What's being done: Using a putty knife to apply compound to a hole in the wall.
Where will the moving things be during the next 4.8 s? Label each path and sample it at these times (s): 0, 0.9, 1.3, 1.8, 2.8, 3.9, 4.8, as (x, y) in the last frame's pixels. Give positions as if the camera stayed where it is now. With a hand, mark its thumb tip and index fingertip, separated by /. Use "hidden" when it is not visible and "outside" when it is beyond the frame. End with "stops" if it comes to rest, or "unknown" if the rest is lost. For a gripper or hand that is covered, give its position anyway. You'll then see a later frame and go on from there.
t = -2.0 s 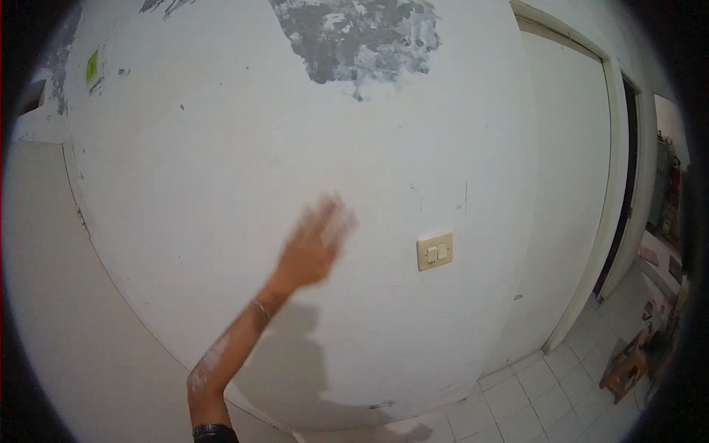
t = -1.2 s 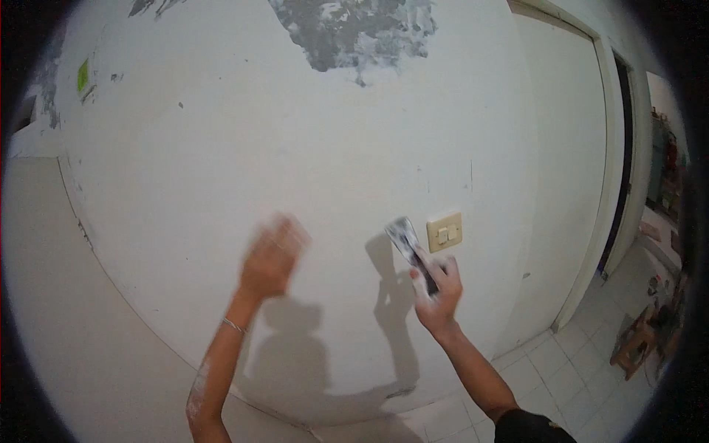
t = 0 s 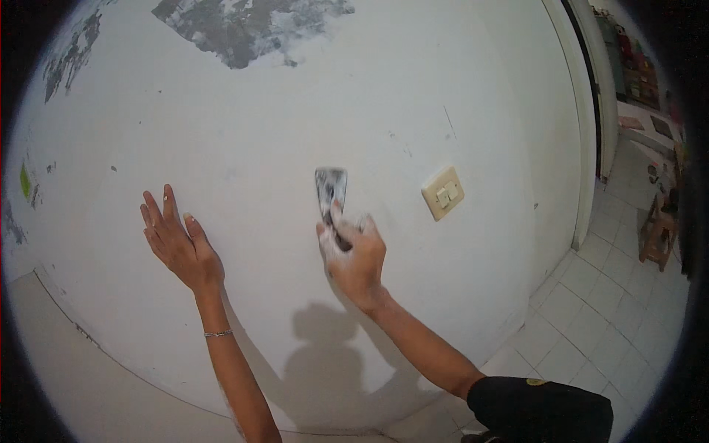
metal putty knife with dark handle: (333, 206) (503, 367) (552, 344) (495, 342) (489, 305) (530, 336) (523, 356)
left hand: (186, 215)/(169, 186) (358, 195)/(357, 155) (383, 270)/(394, 241) (395, 287)/(409, 261) (179, 130)/(150, 104) (350, 261)/(359, 220) (362, 355)/(377, 326)
right hand: (327, 227)/(341, 202) (503, 380)/(506, 372) (547, 355)/(552, 348) (500, 357)/(499, 345) (489, 320)/(489, 301) (530, 347)/(530, 335) (520, 367)/(521, 359)

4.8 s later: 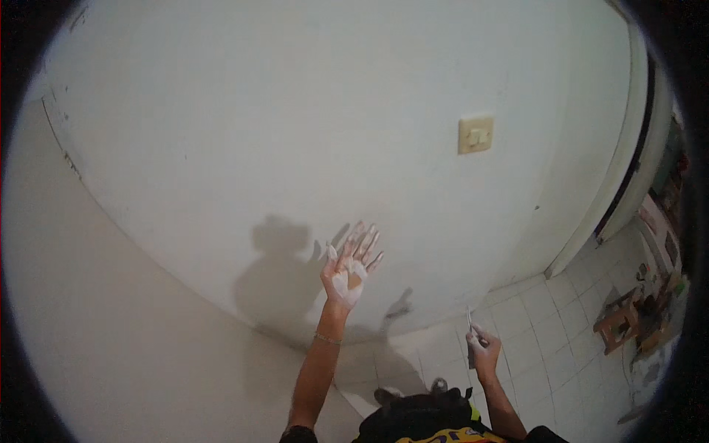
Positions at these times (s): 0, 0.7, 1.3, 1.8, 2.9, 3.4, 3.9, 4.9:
metal putty knife with dark handle: (473, 327) (452, 280) (355, 300) (355, 322) (456, 256) (435, 200) (420, 203) (401, 201)
left hand: (341, 247)/(363, 227) (285, 285)/(309, 260) (316, 290)/(339, 271) (323, 298)/(346, 279) (316, 367)/(323, 358) (303, 368)/(308, 361) (297, 350)/(303, 343) (265, 333)/(272, 324)
right hand: (467, 335)/(470, 329) (449, 287)/(443, 275) (373, 339)/(360, 318) (372, 341)/(369, 316) (467, 270)/(465, 257) (459, 216)/(450, 202) (449, 218)/(436, 202) (437, 207)/(413, 195)

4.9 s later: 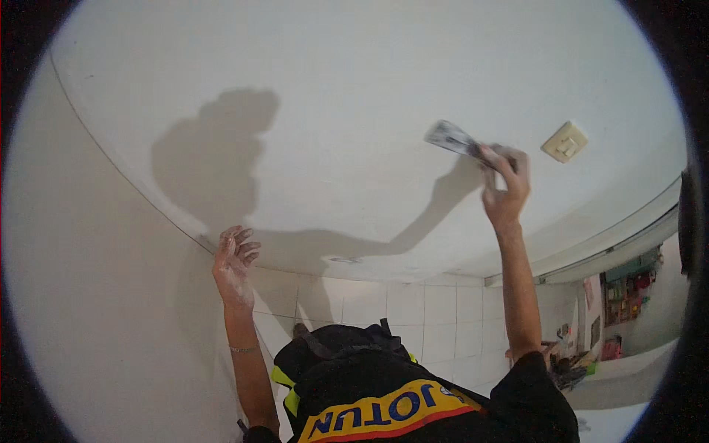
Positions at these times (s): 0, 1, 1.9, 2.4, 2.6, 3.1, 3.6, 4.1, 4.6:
metal putty knife with dark handle: (464, 145) (431, 144) (400, 167) (404, 173) (410, 177) (422, 220) (349, 279) (343, 288) (319, 337)
left hand: (229, 237)/(239, 227) (256, 244)/(264, 237) (270, 245)/(279, 236) (259, 257)/(267, 245) (261, 258)/(270, 246) (256, 252)/(268, 241) (304, 222)/(337, 205) (330, 254)/(358, 245) (308, 252)/(332, 248)
right hand: (494, 172)/(487, 148) (470, 160)/(451, 146) (435, 172)/(418, 166) (431, 185)/(414, 169) (435, 191)/(424, 179) (436, 228)/(436, 215) (362, 303)/(360, 281) (362, 317)/(381, 288) (311, 362)/(324, 341)

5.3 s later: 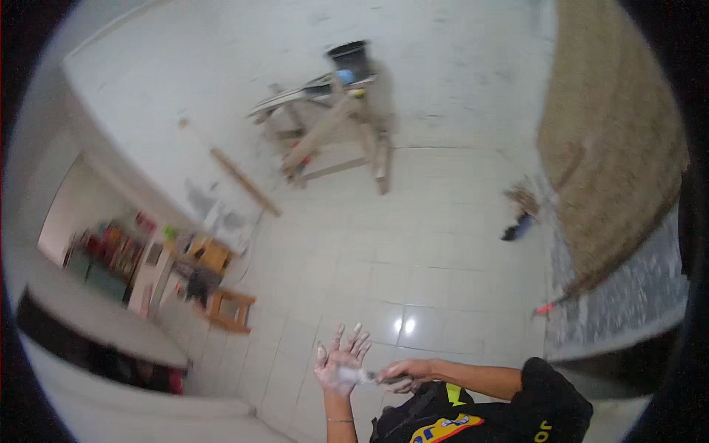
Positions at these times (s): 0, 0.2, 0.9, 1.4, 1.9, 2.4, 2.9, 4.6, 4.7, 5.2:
metal putty knife with dark handle: (367, 377) (404, 336) (437, 371) (437, 309) (359, 126) (305, 89) (307, 89) hidden hidden hidden
paintbrush with yellow bristles and red-tipped handle: (356, 93) (356, 93) (356, 93) (356, 93) (356, 93) (356, 93) (356, 93) (356, 93) (356, 93) (414, 123)
left hand: (316, 347)/(342, 323) (375, 300)/(404, 293) (290, 248)/(300, 255) (333, 182)/(337, 186) (299, 179)/(304, 181) (288, 117)/(289, 118) (300, 90)/(299, 90) (366, 128)/(372, 126) (370, 111)/(373, 100) (386, 88)/(386, 84)
right hand: (380, 374)/(379, 386) (412, 344)/(412, 353) (433, 377)/(433, 385) (436, 308)/(434, 316) (363, 127)/(365, 132) (309, 90)/(308, 93) (313, 89)/(312, 87) (330, 213)/(338, 219) (333, 254)/(336, 261) (325, 267)/(322, 267)

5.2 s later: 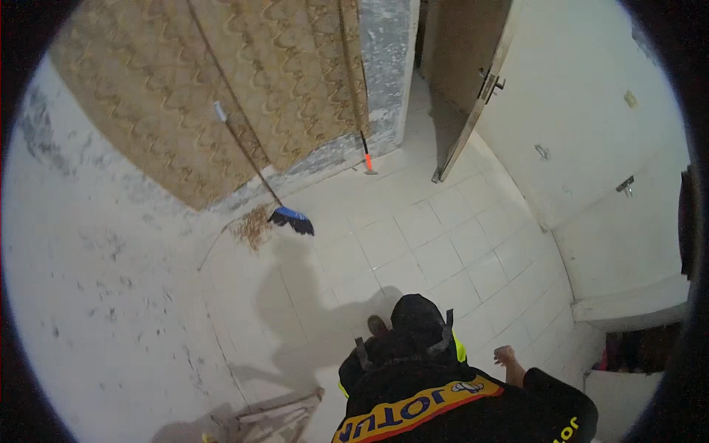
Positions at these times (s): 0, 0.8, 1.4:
paintbrush with yellow bristles and red-tipped handle: (313, 357) (417, 89) (423, 62)
left hand: (209, 436)/(199, 436) (388, 83)/(397, 85) (381, 58)/(402, 59)
right hand: (489, 353)/(490, 356) (424, 86)/(422, 90) (420, 57)/(422, 64)

